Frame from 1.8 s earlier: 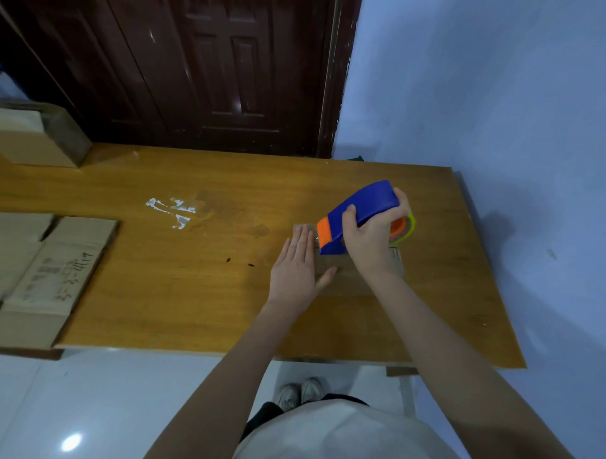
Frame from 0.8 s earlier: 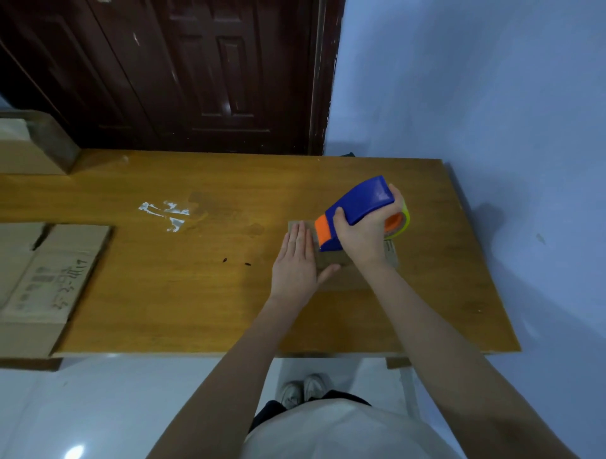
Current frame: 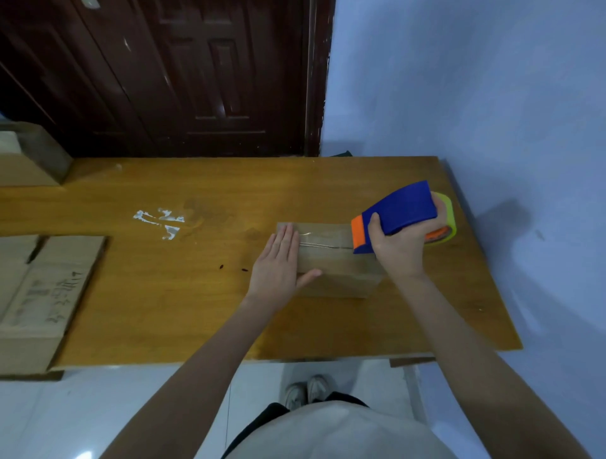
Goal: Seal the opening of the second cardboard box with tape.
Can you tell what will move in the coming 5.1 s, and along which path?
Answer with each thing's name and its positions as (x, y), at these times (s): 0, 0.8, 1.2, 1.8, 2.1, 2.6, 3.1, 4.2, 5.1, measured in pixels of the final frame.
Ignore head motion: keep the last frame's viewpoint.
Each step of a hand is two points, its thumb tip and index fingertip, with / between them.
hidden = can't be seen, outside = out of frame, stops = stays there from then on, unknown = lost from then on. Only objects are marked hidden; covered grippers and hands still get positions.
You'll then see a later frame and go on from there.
blue and orange tape dispenser with yellow roll: (402, 215) (397, 221) (379, 219) (369, 218) (372, 217) (421, 217) (418, 230) (385, 231) (386, 233)
small brown cardboard box: (329, 257) (328, 260) (313, 259) (300, 259) (299, 259) (298, 259) (298, 258) (290, 263) (286, 264)
left hand: (322, 262)/(290, 231) (336, 270)/(319, 232) (321, 270)/(302, 232) (337, 271)/(322, 229) (335, 270)/(320, 227) (332, 272)/(316, 227) (333, 272)/(317, 233) (353, 285)/(345, 232) (342, 286)/(342, 260)
right hand: (372, 218)/(423, 200) (368, 227)/(414, 206) (351, 227)/(397, 203) (343, 223)/(389, 200) (352, 217)/(401, 198) (408, 207)/(463, 206) (397, 230)/(445, 215) (362, 235)/(402, 215) (361, 235)/(402, 216)

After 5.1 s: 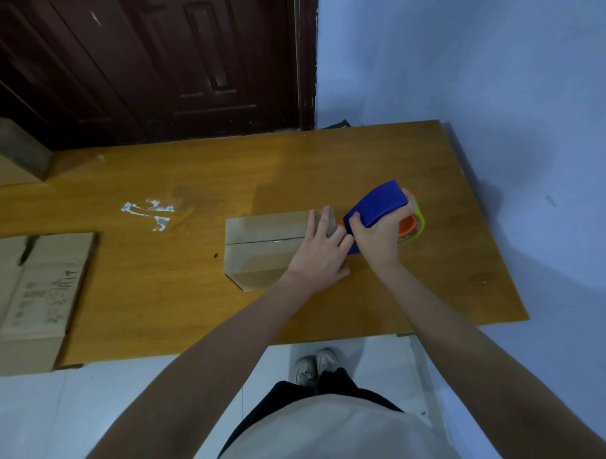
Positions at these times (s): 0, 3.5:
blue and orange tape dispenser with yellow roll: (383, 211) (406, 259)
right hand: (357, 214)/(400, 191) (404, 257)/(409, 242)

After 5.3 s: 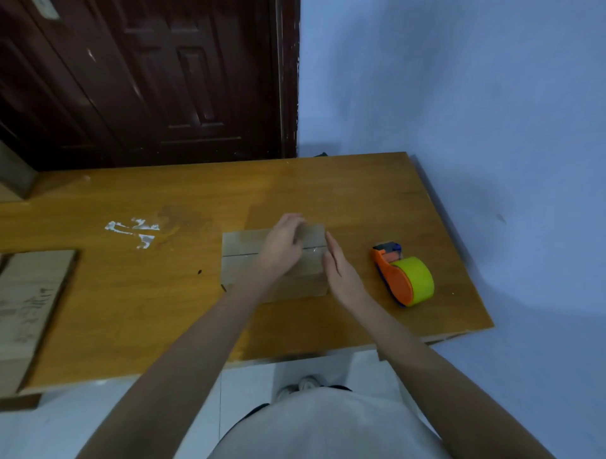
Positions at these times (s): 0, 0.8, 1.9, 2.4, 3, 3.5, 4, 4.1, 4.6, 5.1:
blue and orange tape dispenser with yellow roll: (403, 275) (403, 275) (403, 275) (406, 277) (405, 270) (399, 226) (350, 216) (345, 213) (327, 207) (328, 188)
small brown cardboard box: (275, 263) (296, 245) (297, 241) (308, 236) (311, 235) (305, 223) stops
left hand: (295, 235)/(302, 220) (277, 252)/(262, 231) (291, 258)/(269, 229) (296, 255)/(289, 240) (290, 273)/(308, 261) (329, 261)/(328, 227) (333, 247)/(335, 216) (326, 243)/(330, 218) (318, 234)/(314, 209) (305, 237)/(295, 227)
right hand: (323, 248)/(325, 230) (314, 237)/(323, 230) (347, 232)/(357, 215) (396, 306)/(436, 268) (400, 288)/(426, 254) (401, 240)/(428, 208) (353, 228)/(368, 176) (346, 226)/(363, 173) (326, 244)/(318, 201) (358, 179)/(368, 159)

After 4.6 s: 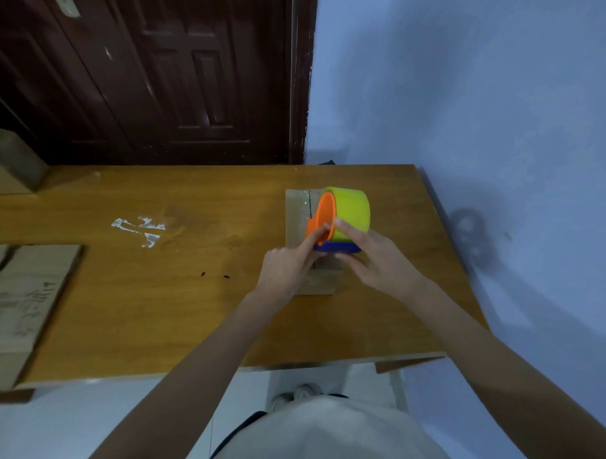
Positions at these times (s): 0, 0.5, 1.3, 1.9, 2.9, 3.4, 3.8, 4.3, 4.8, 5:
blue and orange tape dispenser with yellow roll: (340, 220) (345, 202) (345, 230) (346, 233) (357, 222) (364, 225) (361, 227) (367, 223) (374, 222) (387, 217)
left hand: (326, 244)/(323, 218) (312, 246)/(302, 235) (304, 235)/(316, 241) (304, 236)/(317, 241) (312, 221)/(324, 235) (322, 227)/(331, 234) (321, 221)/(327, 234) (324, 222)/(330, 231) (333, 231)/(332, 237) (333, 230)/(333, 237)
right hand: (334, 254)/(328, 212) (369, 191)/(381, 172) (373, 221)/(382, 215) (344, 228)/(370, 210) (355, 218)/(384, 212) (366, 217)/(392, 221) (366, 220)/(388, 227) (369, 216)/(393, 221) (377, 214)/(404, 216) (397, 209)/(419, 222)

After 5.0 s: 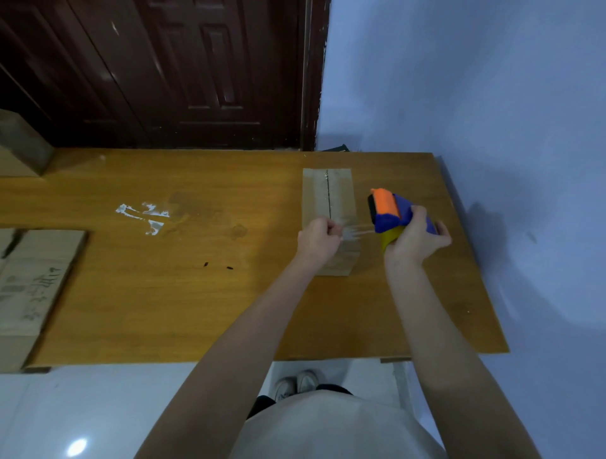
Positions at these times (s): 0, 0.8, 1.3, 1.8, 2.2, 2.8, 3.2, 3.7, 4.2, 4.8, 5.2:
blue and orange tape dispenser with yellow roll: (399, 216) (402, 221) (377, 215) (404, 211) (434, 202) (405, 202) (381, 213) (362, 224) (361, 235) stops
left hand: (339, 225)/(339, 232) (334, 208)/(335, 225) (319, 209)/(320, 224) (337, 210)/(333, 226) (324, 203)/(320, 220) (319, 204)/(315, 224) (328, 199)/(320, 217) (320, 192)/(315, 205) (290, 207)/(282, 215) (284, 218)/(276, 231) (288, 203)/(278, 215)
right hand: (409, 206)/(433, 219) (402, 209)/(436, 207) (370, 206)/(404, 195) (412, 199)/(439, 204) (431, 190)/(468, 184) (396, 194)/(429, 180) (372, 199)/(392, 177) (352, 205)/(363, 191) (358, 214)/(370, 205) stops

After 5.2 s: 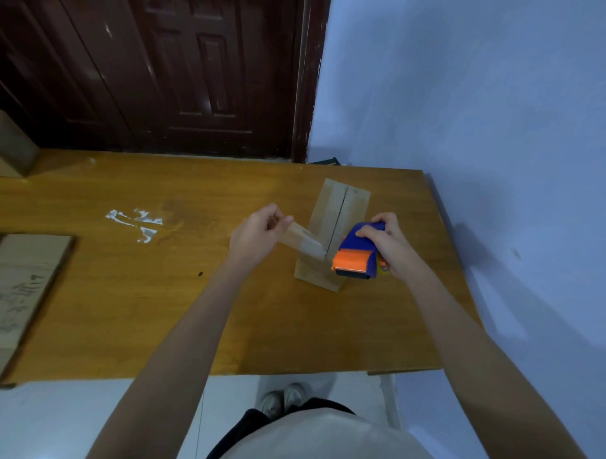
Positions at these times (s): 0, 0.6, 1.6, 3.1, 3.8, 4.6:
blue and orange tape dispenser with yellow roll: (359, 250) (360, 250) (418, 235) (398, 256) (391, 246) (393, 250)
left hand: (291, 216)/(280, 227) (320, 206)/(307, 216) (306, 228)/(300, 236) (294, 228)/(288, 239) (286, 232)/(280, 247) (297, 242)/(295, 254)
right hand: (357, 231)/(370, 221) (358, 231)/(370, 224) (436, 223)/(452, 234) (395, 245)/(425, 246) (377, 237)/(405, 229) (379, 239)/(408, 233)

